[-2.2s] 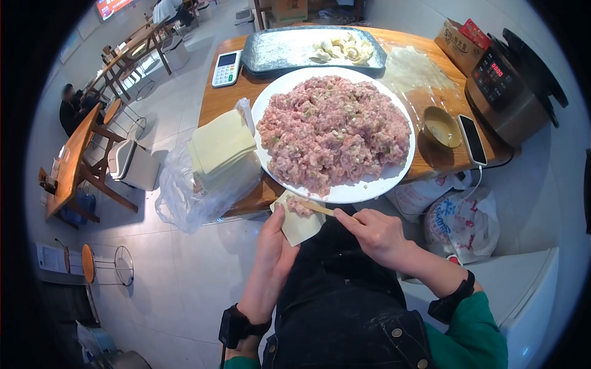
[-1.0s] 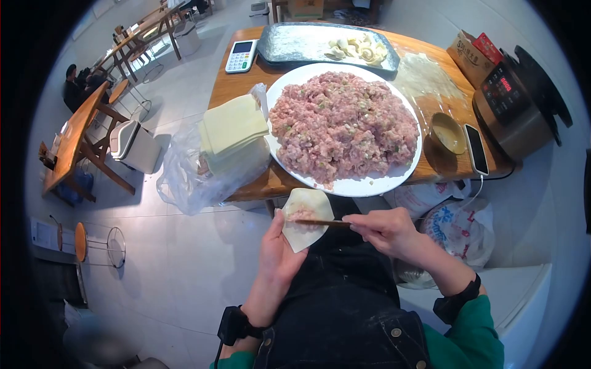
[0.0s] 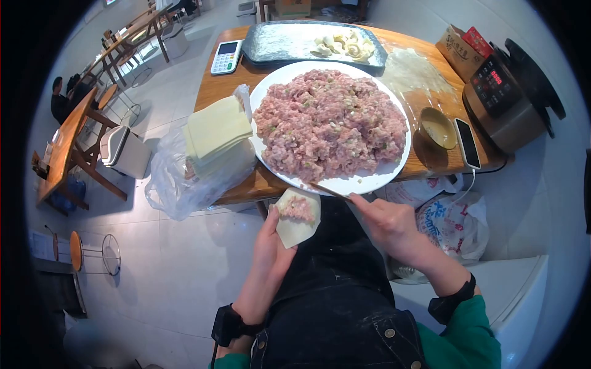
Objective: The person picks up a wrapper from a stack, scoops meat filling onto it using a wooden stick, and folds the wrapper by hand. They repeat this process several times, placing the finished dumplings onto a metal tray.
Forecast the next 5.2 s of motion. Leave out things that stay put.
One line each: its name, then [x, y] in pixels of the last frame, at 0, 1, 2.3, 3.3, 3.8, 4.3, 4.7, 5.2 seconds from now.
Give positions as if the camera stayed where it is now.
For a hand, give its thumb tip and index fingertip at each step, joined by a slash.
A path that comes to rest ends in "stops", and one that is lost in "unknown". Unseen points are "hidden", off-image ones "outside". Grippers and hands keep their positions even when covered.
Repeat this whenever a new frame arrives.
flat wooden stick: [332, 193] [342, 187] [349, 184] [326, 217] [416, 55] [359, 179] [355, 184] [335, 170]
square dumpling wrapper: [297, 217] [279, 185] [330, 207] [342, 194] [404, 73] hidden hidden hidden
square dumpling wrapper: [218, 126] [218, 126] [218, 126] [218, 126] [218, 126] [228, 117] [192, 109] [204, 159]
left hand: [272, 206]/[291, 197] [241, 176]/[266, 147] [325, 190]/[329, 181] [328, 198]/[339, 185] [223, 137]/[229, 123] [222, 131]/[225, 124] [173, 110]/[182, 103] [168, 169]/[188, 151]
right hand: [372, 215]/[355, 198] [345, 197]/[323, 184] [381, 193]/[377, 197] [354, 197]/[357, 190] [403, 69]/[396, 69] [384, 196]/[371, 183] [378, 204]/[370, 186] [374, 195]/[361, 176]

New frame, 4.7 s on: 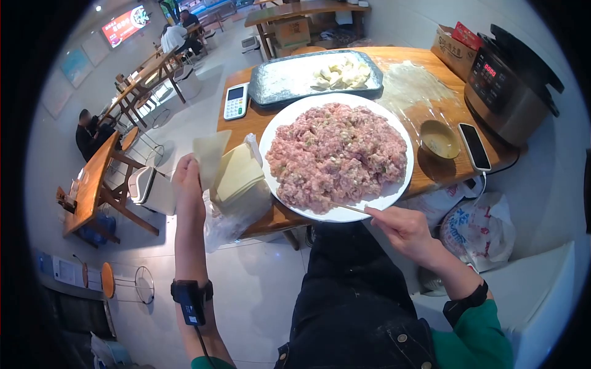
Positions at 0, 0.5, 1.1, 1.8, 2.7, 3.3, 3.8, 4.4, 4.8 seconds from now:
flat wooden stick: [356, 209] [337, 200] [333, 207] [320, 225] [316, 231] [322, 232] [331, 227] [439, 138] [353, 191]
square dumpling wrapper: [211, 157] [226, 200] [305, 239] [309, 237] [307, 237] [284, 234] [294, 226] [320, 229] [326, 227]
left hand: [194, 161]/[201, 155] [196, 211]/[211, 195] [285, 230]/[298, 221] [289, 224]/[303, 216] [285, 228]/[299, 219] [249, 226]/[277, 207] [276, 222]/[280, 193] [310, 214]/[320, 207] [318, 214]/[321, 199]
right hand: [381, 225]/[370, 210] [376, 218]/[359, 203] [365, 224]/[349, 209] [361, 242]/[339, 228] [361, 250]/[339, 235] [340, 236]/[317, 219] [350, 238]/[330, 229] [455, 150]/[457, 155] [378, 203]/[375, 209]

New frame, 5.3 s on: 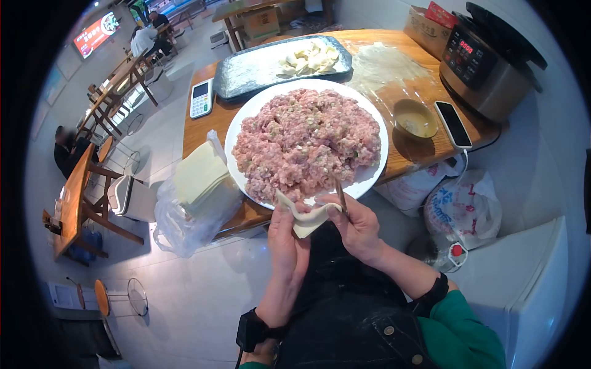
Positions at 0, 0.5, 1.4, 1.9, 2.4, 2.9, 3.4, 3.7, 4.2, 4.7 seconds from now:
flat wooden stick: [341, 196] [325, 204] [330, 179] [333, 203] [333, 212] [336, 209] [312, 196] [305, 196] [308, 208] [323, 205]
square dumpling wrapper: [307, 218] [329, 181] hidden hidden hidden hidden hidden hidden hidden hidden
square dumpling wrapper: [199, 173] [199, 173] [200, 164] [204, 162] [205, 160] [172, 152] [205, 219] [277, 251] [286, 242] [295, 233]
left hand: [285, 208]/[293, 198] [315, 210]/[323, 185] [192, 180]/[193, 174] [200, 176]/[199, 175] [205, 172]/[204, 170] [153, 151]/[159, 146] [178, 222]/[190, 205] [257, 246]/[270, 237] unknown
right hand: [325, 211]/[321, 196] [344, 182]/[350, 180] [357, 190]/[346, 184] [362, 213]/[351, 209] [361, 222]/[350, 216] [366, 223]/[354, 210] [350, 212]/[333, 199] [344, 209]/[326, 196] [346, 222]/[325, 209] [362, 224]/[346, 209]

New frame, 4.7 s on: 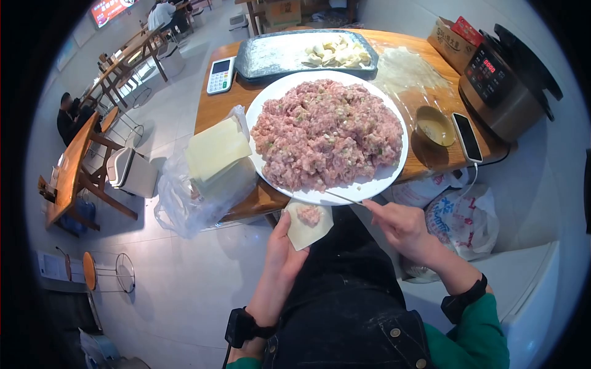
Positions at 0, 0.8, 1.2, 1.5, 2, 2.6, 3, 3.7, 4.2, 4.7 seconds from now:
flat wooden stick: [344, 197] [334, 196] [326, 226] [309, 215] [341, 205] [443, 129] [352, 185] [362, 182] [346, 165] [330, 149]
square dumpling wrapper: [307, 223] [304, 224] [293, 228] [291, 212] [283, 202] [291, 209] [312, 215] [316, 205] [310, 175] [296, 42]
left hand: [284, 211]/[300, 202] [278, 213]/[294, 205] [264, 222]/[281, 211] [254, 207]/[276, 192] [242, 206]/[267, 170] [280, 191]/[285, 182] [315, 195]/[322, 187] [295, 195]/[301, 182] [297, 191]/[308, 171] [221, 157]/[220, 153]
right hand: [380, 221]/[368, 203] [371, 213]/[354, 198] [359, 234]/[340, 224] [344, 225]/[323, 200] [348, 212]/[324, 205] [460, 146]/[456, 141] [389, 194]/[386, 196] [338, 199]/[334, 185] [326, 157]/[331, 146] [357, 172]/[346, 156]

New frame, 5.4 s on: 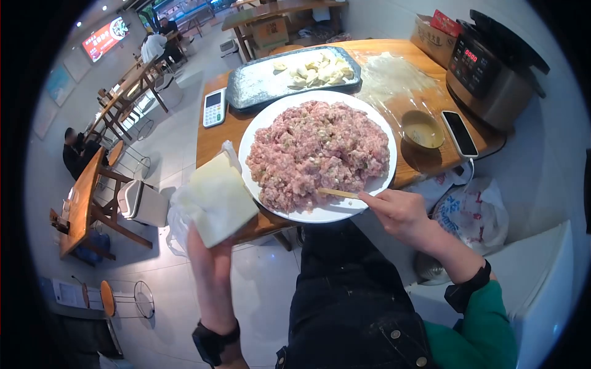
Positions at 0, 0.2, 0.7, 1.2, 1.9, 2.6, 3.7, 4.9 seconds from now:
flat wooden stick: [340, 193] [339, 201] [335, 203] [336, 199] [330, 245] [332, 221] [326, 210] [313, 222]
square dumpling wrapper: [218, 205] [248, 234] [283, 253] [311, 244] [302, 248] [285, 224] [316, 232] [320, 217]
left hand: [195, 214]/[206, 197] [218, 236]/[232, 218] [261, 249]/[272, 238] [289, 234]/[306, 225] [275, 245]/[291, 232] [255, 236]/[265, 197] [307, 220]/[312, 210] [308, 222]/[310, 203]
right hand: [378, 207]/[365, 195] [372, 215]/[359, 204] [373, 216]/[356, 204] [372, 211]/[357, 201] [368, 249]/[349, 236] [340, 227]/[313, 226] [357, 214]/[357, 215] [323, 208]/[328, 202]

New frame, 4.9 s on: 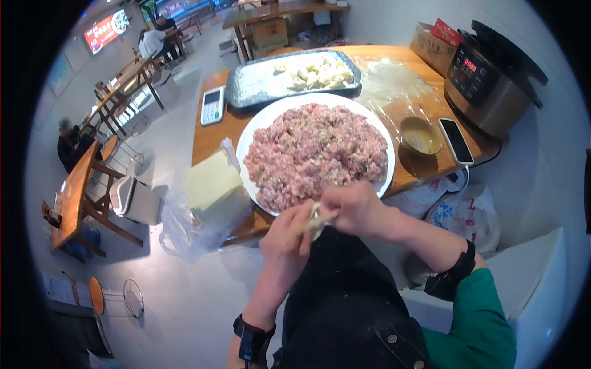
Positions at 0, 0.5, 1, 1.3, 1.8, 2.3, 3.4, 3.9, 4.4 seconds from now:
flat wooden stick: [312, 224] [315, 159] [350, 206] [324, 203] [316, 205] [306, 231] hidden [426, 147] [334, 197]
square dumpling wrapper: [317, 220] [275, 81] stops
square dumpling wrapper: [212, 180] [217, 170] [185, 164] [204, 206] [291, 254] [298, 243] [288, 223] [300, 226] [313, 231]
left hand: [307, 224]/[310, 205] [216, 187]/[216, 180] [171, 167]/[174, 159] [171, 209]/[186, 188] [270, 248]/[283, 239] [277, 232]/[293, 223] [276, 225]/[281, 205] [289, 214]/[298, 204] [307, 219]/[310, 206]
right hand: [323, 210]/[328, 204] [344, 180]/[332, 164] [378, 218]/[367, 206] [361, 216]/[346, 204] [354, 218]/[335, 205] [349, 244]/[327, 234] [337, 246]/[323, 233] [445, 154]/[442, 152] [359, 212]/[358, 215]

